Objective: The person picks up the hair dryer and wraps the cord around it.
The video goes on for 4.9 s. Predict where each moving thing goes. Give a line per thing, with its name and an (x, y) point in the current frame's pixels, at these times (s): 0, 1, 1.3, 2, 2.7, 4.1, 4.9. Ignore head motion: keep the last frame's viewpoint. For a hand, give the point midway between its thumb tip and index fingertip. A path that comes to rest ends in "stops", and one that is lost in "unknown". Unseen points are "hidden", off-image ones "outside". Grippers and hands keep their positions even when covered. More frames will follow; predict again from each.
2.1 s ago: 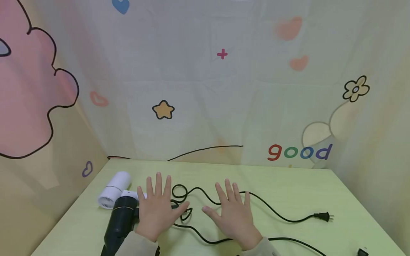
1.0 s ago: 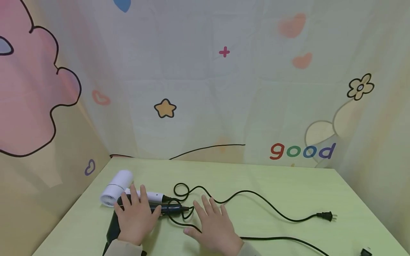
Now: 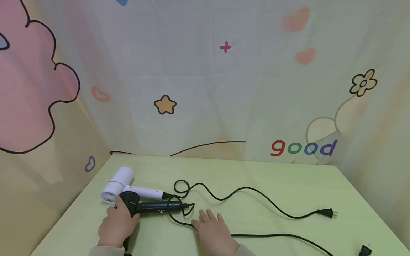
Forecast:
black hair dryer with cord: (130, 204) (142, 194) (161, 184) (182, 178) (190, 180) (192, 192) (189, 190)
left hand: (136, 201) (147, 195) (163, 182) (184, 176) (191, 180) (192, 191) (189, 189)
right hand: (197, 222) (216, 229) (229, 225) (245, 230) (253, 227) (265, 182) (262, 165)

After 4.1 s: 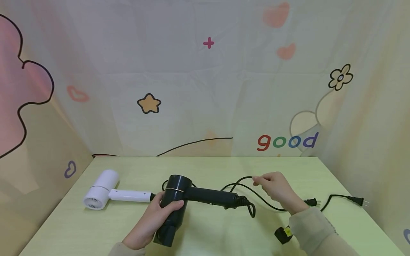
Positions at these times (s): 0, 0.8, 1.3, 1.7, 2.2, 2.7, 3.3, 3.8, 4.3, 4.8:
black hair dryer with cord: (179, 192) (175, 191) (172, 190) (170, 187) (171, 184) (171, 182) (168, 180) (168, 181) (174, 179) (177, 180)
left hand: (180, 191) (177, 189) (175, 188) (173, 185) (174, 182) (175, 181) (172, 179) (172, 179) (177, 178) (180, 179)
right hand: (253, 177) (249, 161) (249, 162) (246, 169) (243, 193) (236, 217) (228, 222) (230, 220) (231, 218) (234, 210)

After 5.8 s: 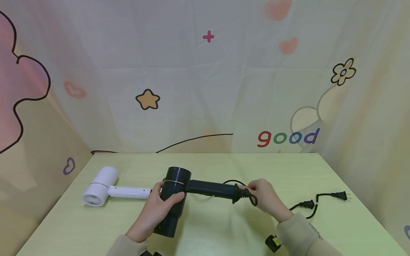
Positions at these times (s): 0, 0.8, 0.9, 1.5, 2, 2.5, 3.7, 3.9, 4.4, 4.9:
black hair dryer with cord: (177, 183) (181, 188) (182, 188) (181, 185) (178, 183) (176, 181) (170, 176) (170, 175) (167, 173) (168, 172)
left hand: (181, 182) (183, 184) (184, 184) (184, 182) (181, 180) (180, 178) (174, 173) stops
right hand: (243, 188) (248, 177) (249, 176) (247, 175) (243, 176) (244, 180) (243, 202) (241, 206) (237, 210) (234, 207)

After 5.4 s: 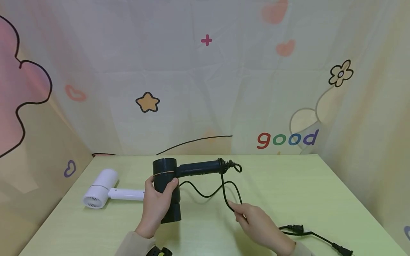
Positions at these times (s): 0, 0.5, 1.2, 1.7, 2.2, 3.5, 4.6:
black hair dryer with cord: (167, 174) (163, 170) (168, 171) (170, 173) (171, 176) (178, 193) (173, 186)
left hand: (172, 173) (168, 171) (173, 171) (173, 174) (175, 177) (180, 189) (177, 182)
right hand: (231, 201) (232, 201) (239, 194) (242, 186) (245, 180) (247, 164) (243, 178)

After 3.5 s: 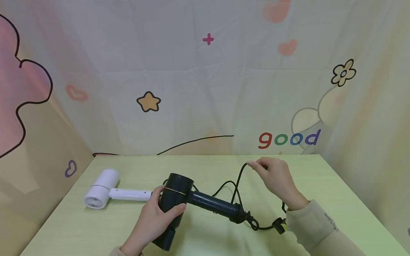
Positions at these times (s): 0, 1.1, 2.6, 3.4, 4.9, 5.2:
black hair dryer with cord: (179, 193) (174, 187) (168, 166) (159, 160) (165, 164) (166, 165)
left hand: (181, 189) (178, 183) (173, 165) (164, 159) (169, 164) (170, 166)
right hand: (249, 165) (244, 179) (235, 186) (233, 199) (226, 196) (227, 193)

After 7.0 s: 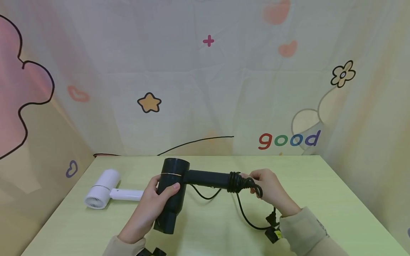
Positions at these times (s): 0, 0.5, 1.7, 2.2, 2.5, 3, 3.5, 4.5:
black hair dryer with cord: (175, 176) (180, 183) (180, 185) (176, 179) (174, 175) (170, 171) (164, 168) (159, 166)
left hand: (179, 176) (183, 181) (184, 181) (180, 175) (177, 172) (174, 169) (167, 167) (163, 166)
right hand: (243, 179) (245, 174) (241, 173) (239, 177) (238, 181) (237, 187) (234, 194) (227, 210)

